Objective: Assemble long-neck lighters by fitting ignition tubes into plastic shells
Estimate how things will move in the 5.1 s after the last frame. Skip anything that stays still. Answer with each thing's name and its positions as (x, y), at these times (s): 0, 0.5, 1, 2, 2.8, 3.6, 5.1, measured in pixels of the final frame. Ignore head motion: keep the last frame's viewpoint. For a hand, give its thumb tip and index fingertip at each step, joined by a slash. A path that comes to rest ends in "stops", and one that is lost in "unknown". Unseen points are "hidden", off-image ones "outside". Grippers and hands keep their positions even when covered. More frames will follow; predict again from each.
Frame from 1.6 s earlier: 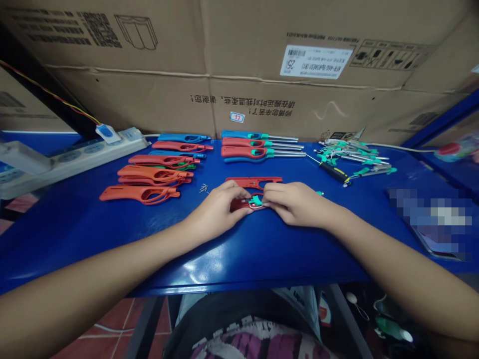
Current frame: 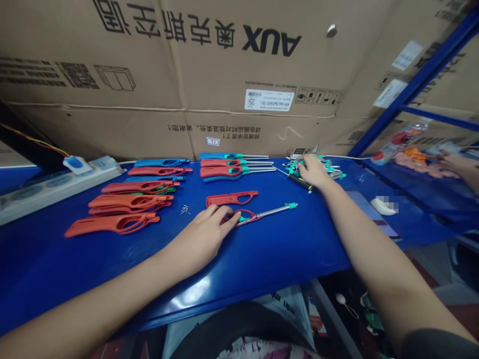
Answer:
small metal igniter with wire: hidden hidden hidden hidden hidden (303, 162) (243, 205)
left hand: (221, 228)/(241, 216) (224, 227)/(243, 216) (225, 227)/(243, 216) (225, 228)/(243, 216) (224, 228)/(242, 216) (225, 227)/(243, 216) (238, 221)/(238, 195)
right hand: (300, 165)/(297, 160) (297, 165)/(294, 159) (297, 165)/(297, 158) (294, 167)/(298, 159) (295, 166)/(301, 163) (301, 168)/(298, 166) (249, 205)/(247, 201)

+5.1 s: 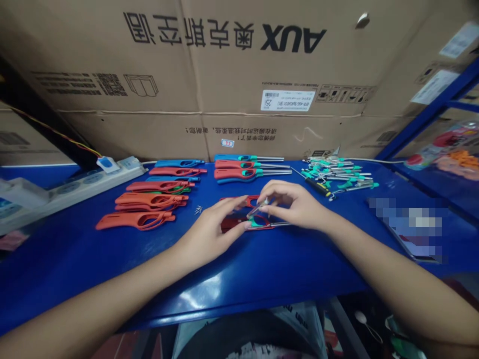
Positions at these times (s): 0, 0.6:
left hand: (250, 225)/(252, 198) (250, 223)/(256, 219)
right hand: (263, 210)/(260, 205) (256, 213)/(252, 213)

